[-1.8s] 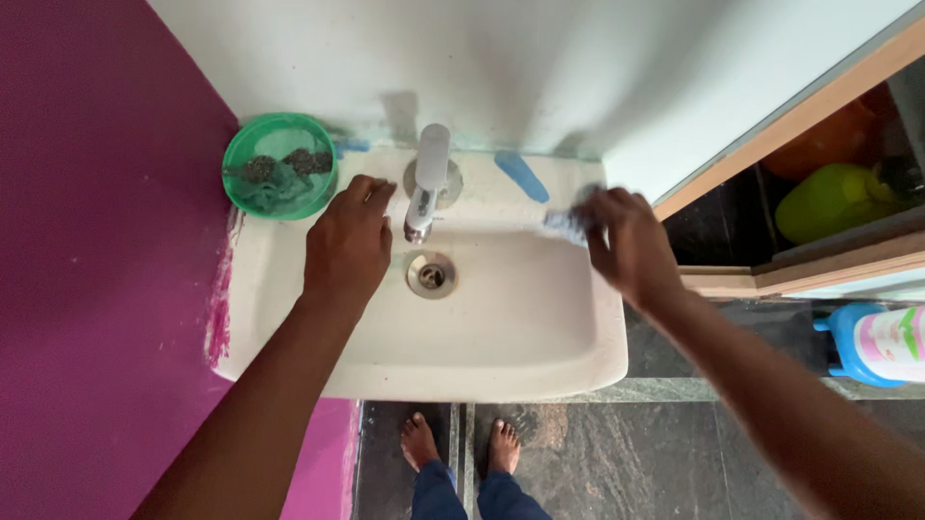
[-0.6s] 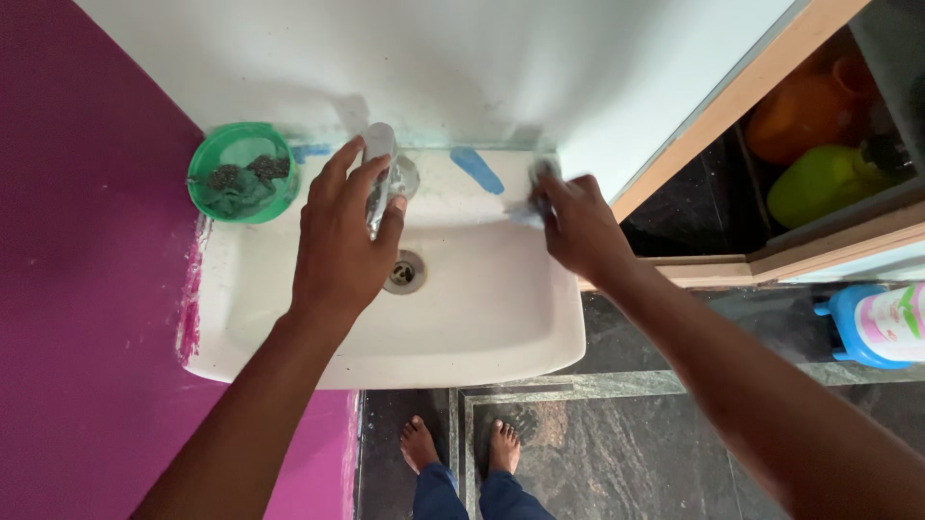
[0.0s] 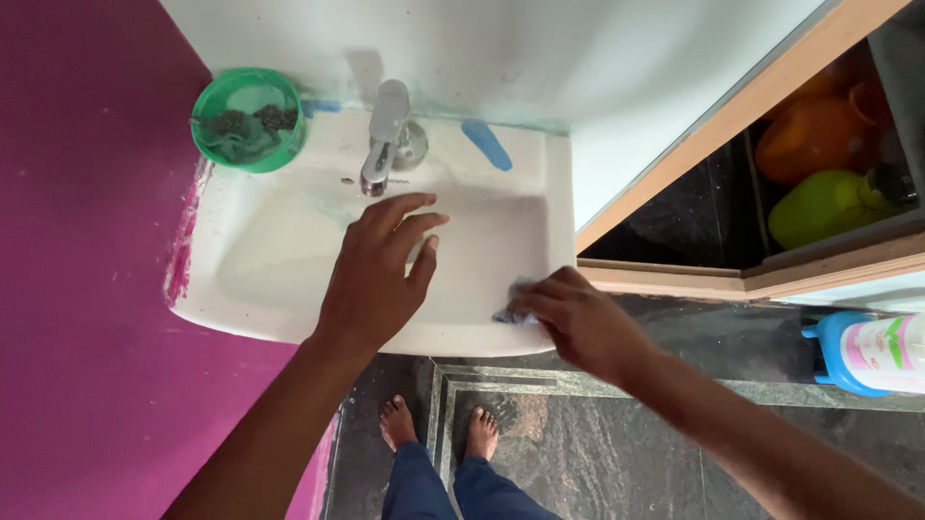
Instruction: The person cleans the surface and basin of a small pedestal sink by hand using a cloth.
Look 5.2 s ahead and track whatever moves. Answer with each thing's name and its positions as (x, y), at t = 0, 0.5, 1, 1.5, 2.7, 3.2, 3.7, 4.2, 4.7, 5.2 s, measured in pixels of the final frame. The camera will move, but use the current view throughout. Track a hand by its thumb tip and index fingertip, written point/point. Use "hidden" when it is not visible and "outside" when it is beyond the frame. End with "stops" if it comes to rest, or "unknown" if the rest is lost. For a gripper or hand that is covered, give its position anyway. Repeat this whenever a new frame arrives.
small grey-blue cloth: (515, 305) (516, 325) (439, 332) (406, 326) (317, 221) (344, 233) (445, 226) (387, 244) (426, 273) (405, 244)
left hand: (432, 245)/(441, 220) (398, 276)/(398, 251) (291, 285)/(298, 262) (244, 261)/(245, 241) (312, 248)/(324, 227) (310, 241)/(318, 237) (427, 226)/(427, 224) (376, 249)/(375, 241) (409, 265)/(411, 263) (391, 256)/(394, 243)
right hand: (533, 318)/(511, 306) (543, 330)/(515, 324) (457, 323)/(429, 325) (418, 314)/(391, 315) (417, 244)/(398, 238) (515, 210)/(498, 206) (501, 194)/(490, 191) (465, 191)/(453, 190) (465, 205)/(453, 196) (438, 230)/(421, 208)

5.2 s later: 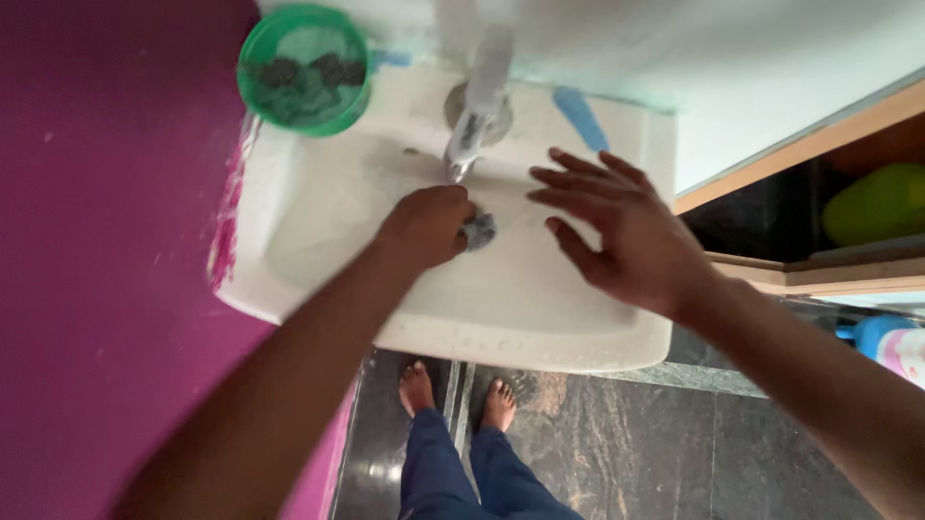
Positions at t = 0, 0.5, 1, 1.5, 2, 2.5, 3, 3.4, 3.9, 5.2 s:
small grey-blue cloth: (478, 228) (489, 273) (416, 212) (510, 264) (508, 246) (525, 282) (388, 206) (400, 215) (412, 210) (383, 211)
left hand: (462, 241)/(466, 226) (471, 265)/(473, 256) (400, 213)/(410, 206) (496, 252)/(500, 253) (488, 243)/(492, 245) (490, 275)/(499, 270) (349, 209)/(357, 207) (384, 208)/(388, 204) (378, 232)/(398, 211) (360, 255)/(360, 244)
right hand: (549, 228)/(530, 201) (577, 215)/(566, 202) (579, 225)/(567, 215) (590, 231)/(575, 217) (584, 227)/(569, 214) (587, 219)/(579, 209) (587, 223)/(573, 210) (572, 222)/(557, 205) (543, 248)/(528, 234) (532, 268)/(517, 252)

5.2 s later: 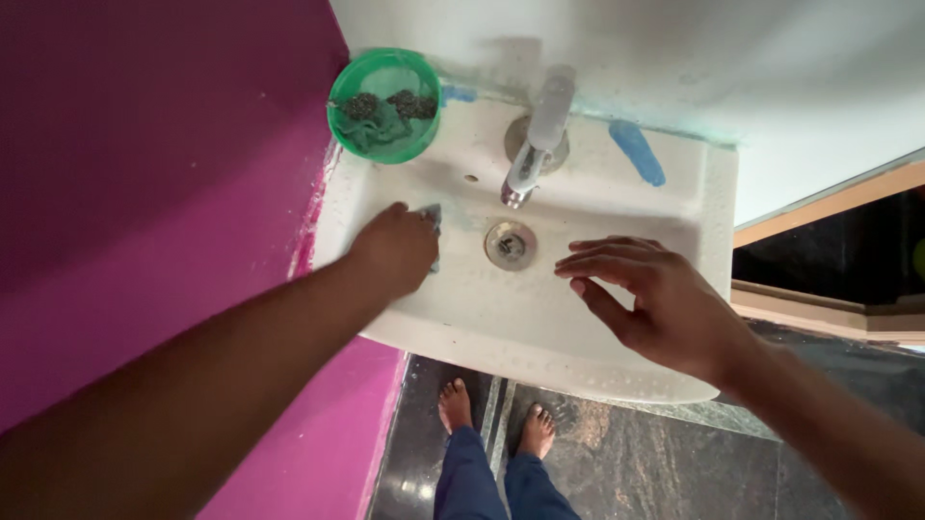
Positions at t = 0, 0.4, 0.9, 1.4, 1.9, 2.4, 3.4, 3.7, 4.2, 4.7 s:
small grey-blue cloth: (431, 225) (435, 297) (461, 285) (530, 170) (547, 156) (520, 62) (507, 111) (509, 89) (514, 108) (499, 223)
left hand: (407, 267)/(407, 256) (435, 296)/(416, 303) (472, 291)/(471, 281) (511, 150)/(512, 133) (508, 163)/(503, 159) (493, 155)/(494, 159) (491, 113)/(501, 104) (499, 102)/(503, 92) (500, 126)/(504, 115) (502, 216)/(494, 195)
right hand: (581, 292)/(566, 275) (577, 282)/(560, 260) (552, 275)/(537, 255) (547, 177)/(531, 166) (529, 151)/(509, 148) (545, 65)/(547, 53) (596, 83)/(587, 74) (602, 92)/(593, 81) (590, 82)/(581, 71) (569, 210)/(549, 213)

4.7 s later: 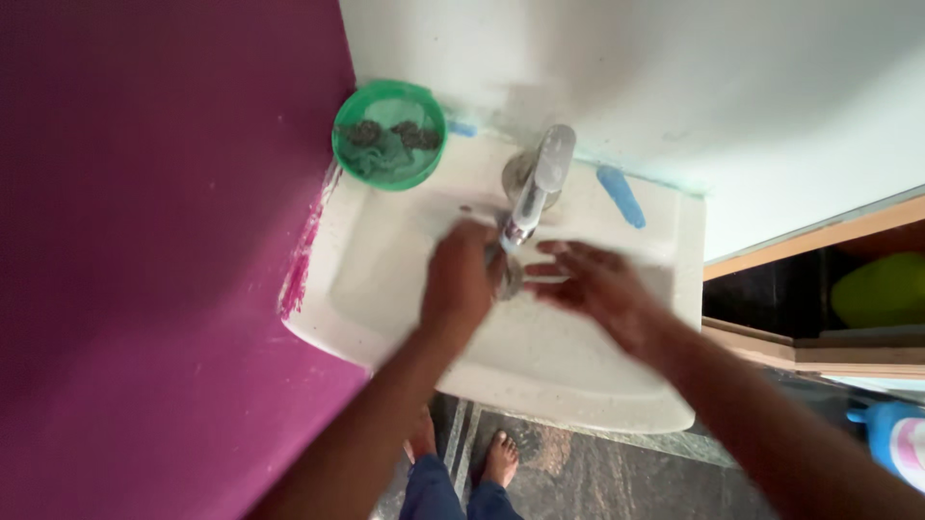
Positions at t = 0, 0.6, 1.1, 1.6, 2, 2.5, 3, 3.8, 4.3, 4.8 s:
small grey-blue cloth: (499, 260) (523, 236) (542, 217) (518, 274) (499, 168) (518, 135) (518, 163) (461, 261) (534, 136) (779, 89)
green plastic bowl with scrubbers: (390, 134) (390, 134) (390, 134) (390, 134) (390, 134) (390, 134) (390, 134) (366, 125) (522, 164) (680, 193)
left hand: (502, 253)/(495, 233) (491, 195)/(505, 171) (501, 191)/(506, 170) (525, 252)/(525, 234) (508, 174)/(514, 150) (508, 153)/(514, 151) (503, 165)/(519, 152) (376, 163)/(389, 178) (471, 207)/(465, 199) (658, 210)/(625, 212)
right hand: (564, 251)/(543, 252) (553, 161)/(556, 153) (557, 194)/(552, 179) (520, 259)/(515, 244) (595, 231)/(580, 220) (624, 214)/(612, 206) (602, 219)/(588, 213) (470, 259)/(469, 249) (550, 161)/(527, 133) (803, 81)/(786, 78)

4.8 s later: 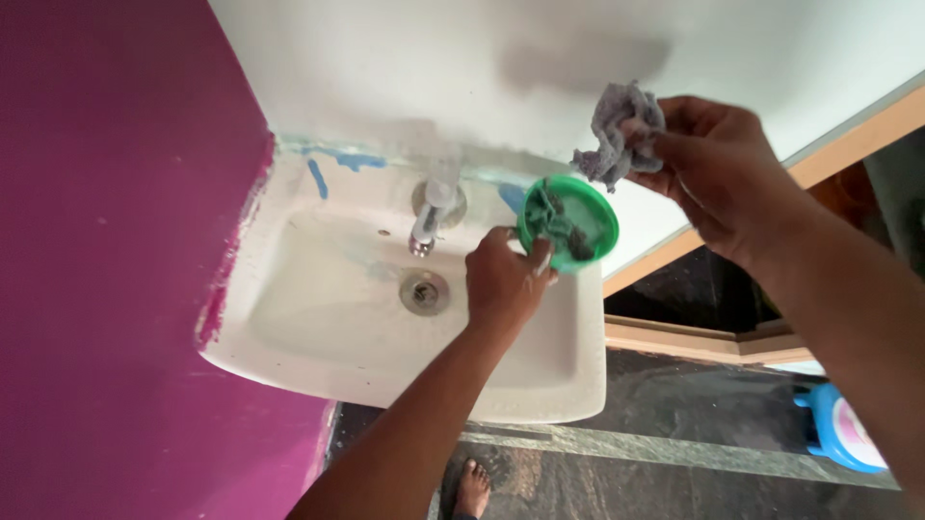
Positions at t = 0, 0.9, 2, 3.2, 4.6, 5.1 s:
small grey-blue cloth: (622, 133) (305, 197) hidden (291, 290) (416, 353) (462, 321)
left hand: (551, 240)/(530, 244) (303, 211)/(295, 189) (282, 265)/(286, 260) (248, 310)/(255, 284) (305, 308)/(305, 289) (329, 313)/(328, 295)
right hand: (633, 126)/(628, 122) (422, 192)/(417, 177) (338, 282)/(336, 279) (306, 294)/(306, 275) (425, 349)/(420, 355) (477, 322)/(470, 320)

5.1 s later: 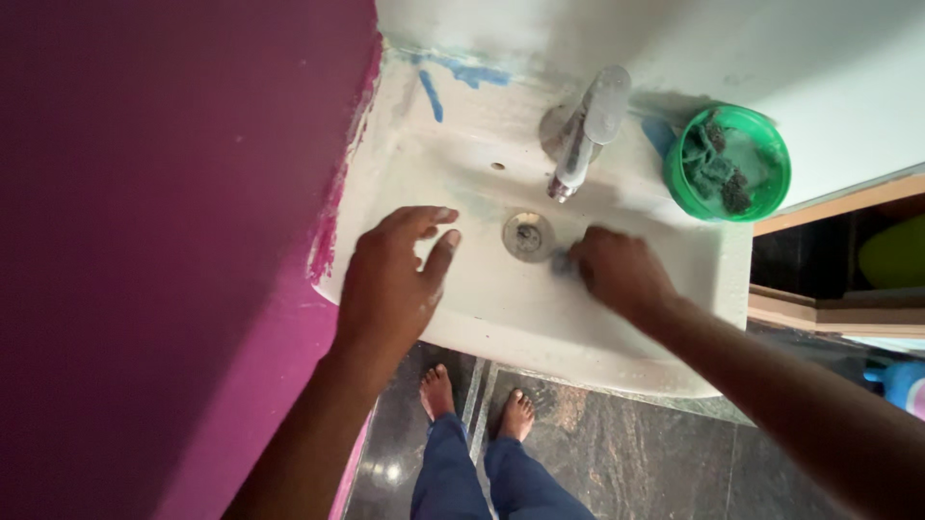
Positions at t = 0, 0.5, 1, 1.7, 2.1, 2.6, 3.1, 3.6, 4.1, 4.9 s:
small grey-blue cloth: (565, 263) (496, 256) (570, 222) (639, 292) (675, 334) (590, 351) (498, 302) (441, 297) (395, 288) (610, 330)
left hand: (455, 236)/(452, 215) (487, 269)/(491, 258) (566, 223)/(563, 222) (625, 306)/(629, 279) (664, 344)/(660, 326) (581, 325)/(577, 305) (458, 265)/(451, 246) (407, 264)/(422, 228) (391, 193)/(396, 171) (467, 218)/(465, 201)
right hand: (583, 267)/(574, 263) (576, 287)/(560, 277) (663, 286)/(646, 275) (762, 248)/(734, 226) (778, 248)/(750, 226) (619, 350)/(588, 319) (524, 313)/(497, 285) (459, 304)/(430, 289) (424, 321)/(382, 291) (631, 353)/(597, 316)

